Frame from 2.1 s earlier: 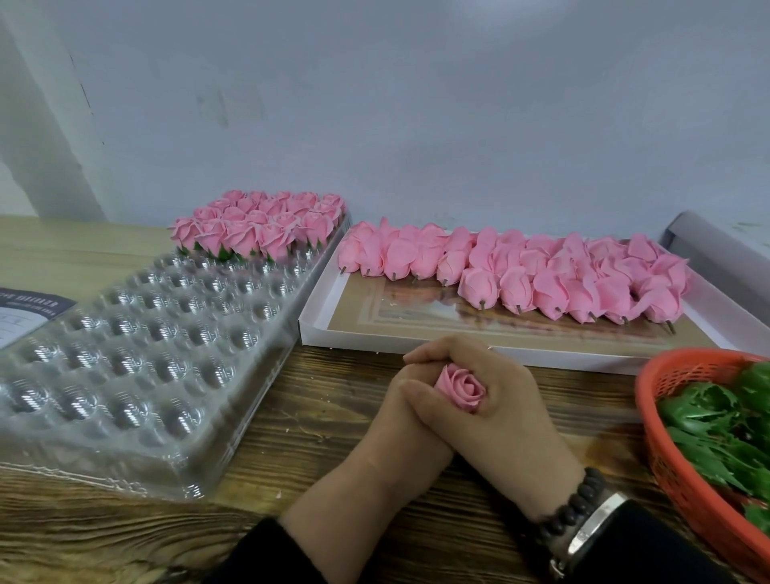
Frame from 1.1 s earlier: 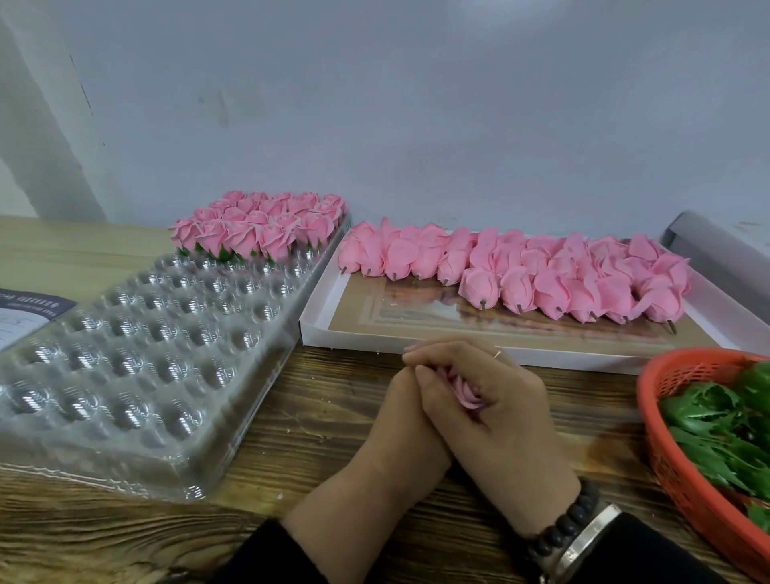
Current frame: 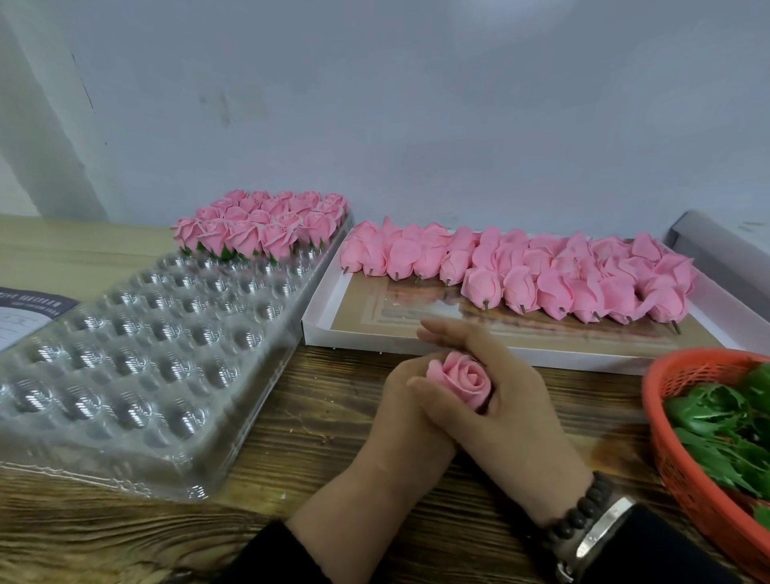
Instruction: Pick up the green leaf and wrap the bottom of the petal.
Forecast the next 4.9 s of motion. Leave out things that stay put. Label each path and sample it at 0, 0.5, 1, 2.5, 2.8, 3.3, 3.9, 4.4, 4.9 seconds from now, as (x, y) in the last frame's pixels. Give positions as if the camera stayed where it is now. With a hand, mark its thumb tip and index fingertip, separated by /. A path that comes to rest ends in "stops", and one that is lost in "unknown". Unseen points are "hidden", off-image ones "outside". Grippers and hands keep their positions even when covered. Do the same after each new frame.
pink foam rose with green base: (461, 379) (474, 399) (477, 378) (468, 393) (452, 374) (464, 380) (479, 388) (460, 379) (485, 385)
left hand: (485, 385)/(504, 386) (503, 459)/(508, 469) (490, 381)/(517, 385) (495, 425)/(499, 446) (489, 381)/(498, 387) (483, 419)/(494, 449) (489, 376)/(507, 382) (502, 395)/(514, 394) (499, 389)/(521, 380)
right hand: (413, 388)/(412, 324) (414, 390)/(380, 387) (431, 360)/(409, 326) (405, 397)/(389, 338) (426, 403)/(421, 315) (418, 385)/(376, 380) (445, 350)/(409, 340) (413, 416)/(416, 314) (427, 359)/(400, 350)

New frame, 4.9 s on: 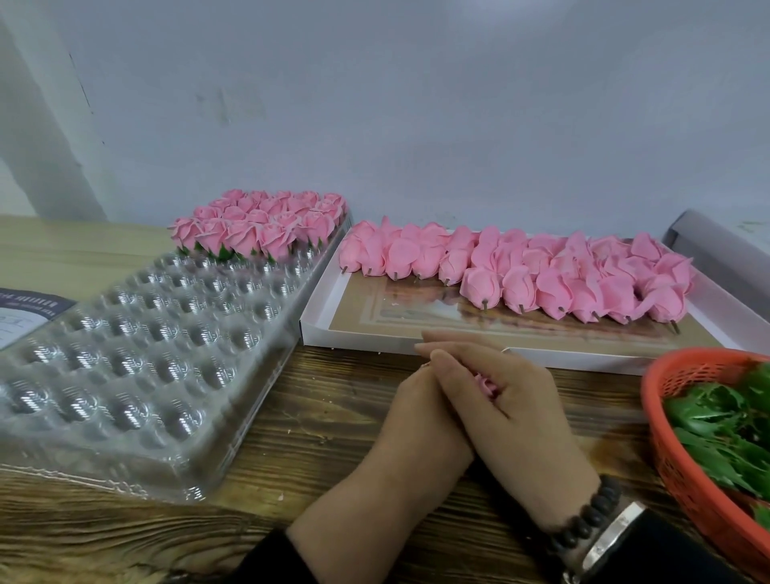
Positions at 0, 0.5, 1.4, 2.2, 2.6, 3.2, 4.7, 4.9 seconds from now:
pink foam rose with green base: (484, 385) (471, 391) (429, 359) (391, 343) (448, 382) hidden (445, 374) (454, 365)
left hand: (497, 390)/(520, 381) (497, 406)/(500, 428) (491, 372)/(495, 381) (463, 340)/(472, 337) (479, 376)/(503, 404) (482, 404)/(508, 410) (462, 420)/(458, 310) (464, 395)/(463, 331)
right hand: (425, 359)/(398, 351) (415, 396)/(401, 335) (461, 344)/(428, 307) (412, 396)/(422, 380) (458, 350)/(434, 309) (431, 374)/(389, 365) (442, 389)/(427, 360) (441, 371)/(441, 353)

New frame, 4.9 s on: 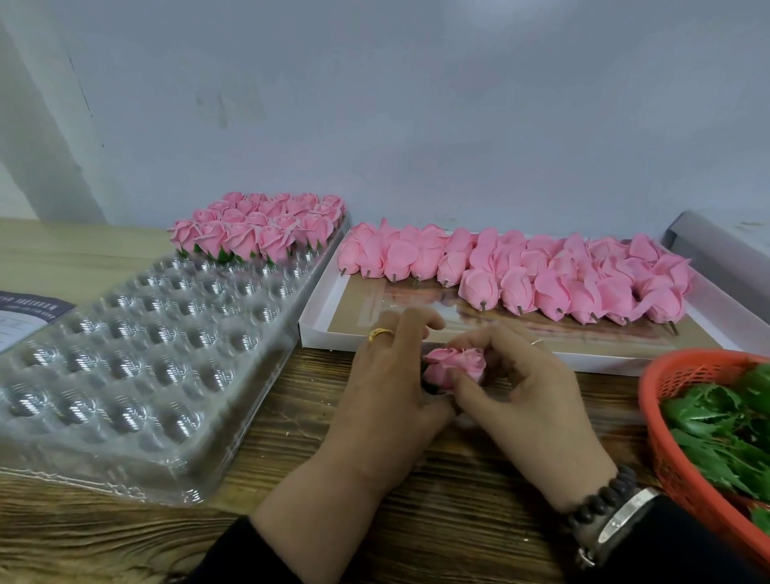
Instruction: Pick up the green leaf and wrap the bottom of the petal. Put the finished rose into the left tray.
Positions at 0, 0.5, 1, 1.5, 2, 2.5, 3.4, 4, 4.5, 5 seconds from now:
pink foam rose with green base: (452, 367) (464, 369) (465, 372) (460, 372) (446, 368) (383, 311) (302, 237) (270, 191) (311, 225) (316, 230)
left hand: (462, 397)/(461, 332) (463, 381)/(472, 343) (470, 382)/(481, 349) (469, 384)/(474, 362) (460, 376)/(459, 360) (411, 326)/(391, 306) (309, 241)/(294, 228) (287, 193)/(263, 179) (303, 231)/(296, 216) (307, 245)/(305, 235)
right hand: (440, 373)/(440, 355) (438, 378)/(443, 359) (437, 388)/(447, 370) (431, 383)/(438, 363) (430, 363)/(435, 350) (440, 368)/(443, 383) (435, 390)/(437, 386) (437, 384)/(440, 381) (431, 390)/(432, 384) (430, 390)/(433, 383)

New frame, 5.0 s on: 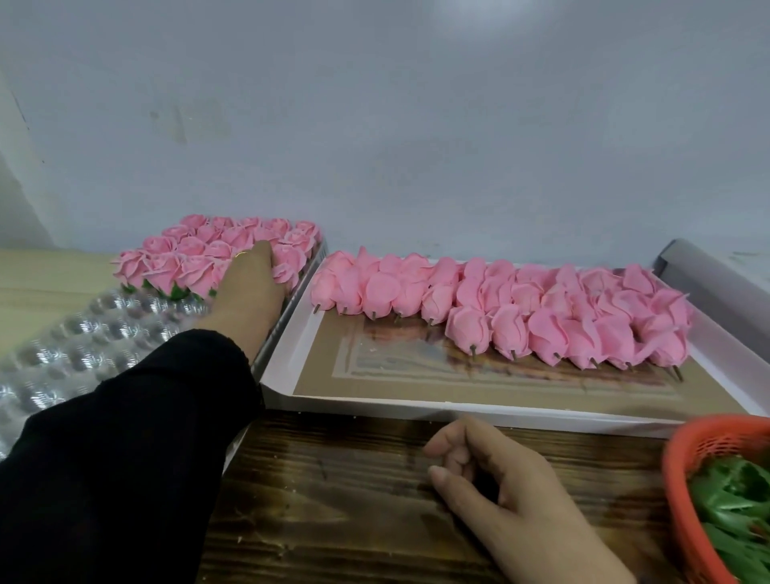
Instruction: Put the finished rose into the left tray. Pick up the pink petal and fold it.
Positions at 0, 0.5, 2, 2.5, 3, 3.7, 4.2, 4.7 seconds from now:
pink foam rose with green base: (286, 264) (270, 277) stops
pink foam rosebud: (468, 330) (468, 330) (452, 323) (452, 443) (403, 469) (412, 463) (396, 432) (438, 482)
left hand: (277, 278)/(275, 268) (335, 296)/(333, 278) (439, 436)/(448, 465) (517, 496)/(540, 454) (450, 428)/(463, 430) (467, 432)/(482, 442) (466, 440)/(463, 444) (476, 488)/(431, 347)
right hand: (419, 473)/(423, 470) (426, 467)/(429, 465) (455, 332)/(446, 309) (443, 482)/(448, 426) (400, 500)/(395, 460) (401, 508)/(416, 474) (428, 478)/(436, 457) (412, 510)/(405, 447)

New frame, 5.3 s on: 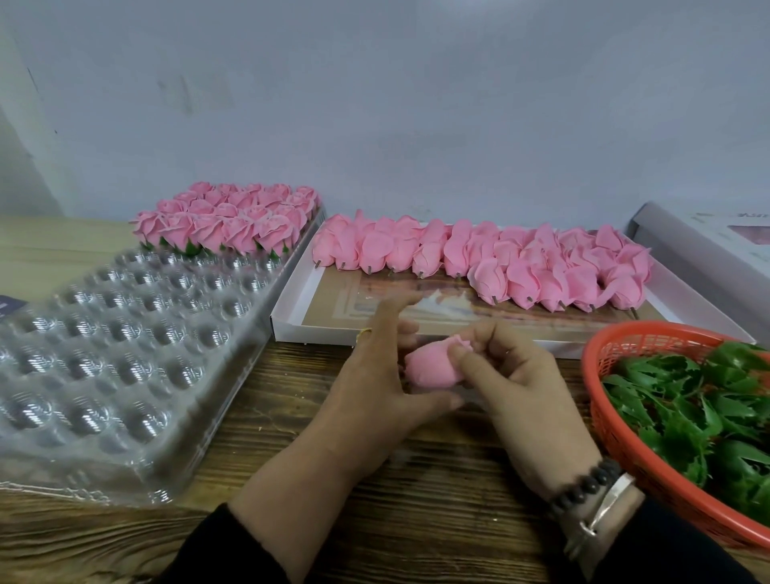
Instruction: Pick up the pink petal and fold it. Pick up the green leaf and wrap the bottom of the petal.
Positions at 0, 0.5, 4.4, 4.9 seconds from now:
pink foam rosebud: (436, 364) (435, 353) (439, 373) (453, 364)
left hand: (472, 405)/(439, 293) (445, 360)/(431, 349) unknown
right hand: (444, 347)/(443, 352) (411, 391)/(437, 293) (437, 374)/(438, 358) (450, 363)/(453, 353)

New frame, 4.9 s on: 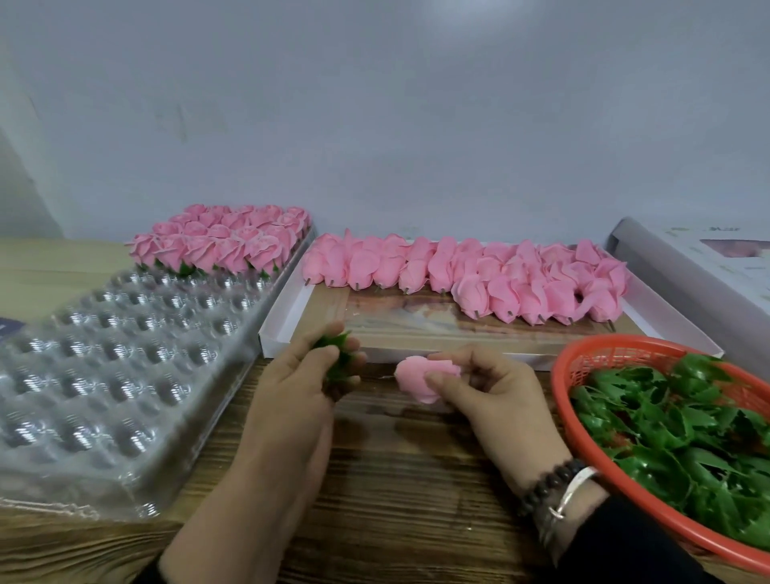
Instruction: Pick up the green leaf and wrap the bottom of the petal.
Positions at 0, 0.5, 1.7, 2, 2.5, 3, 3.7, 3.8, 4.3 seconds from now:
pink foam rosebud: (425, 378) (403, 373) (416, 375) (402, 400) (335, 364) (352, 371) (347, 356) (356, 357) (390, 395)
green plastic leaf calyx: (334, 356) (356, 371) (387, 375) (380, 381) (367, 393) (383, 396) hidden hidden hidden
left hand: (335, 347)/(352, 323) (334, 338)/(368, 340) (385, 398)/(402, 349) (414, 411)/(425, 390) (380, 345)/(399, 338) (383, 342)/(417, 353) (413, 359)/(412, 367) (399, 364)/(404, 371) (424, 421)/(398, 296)
right hand: (422, 378)/(424, 368) (400, 380)/(400, 361) (405, 378)/(402, 365) (382, 406)/(380, 406) (350, 419)/(373, 369) (347, 409)/(370, 380) (363, 401)/(369, 384) (376, 388)/(384, 356) (372, 405)/(364, 391)

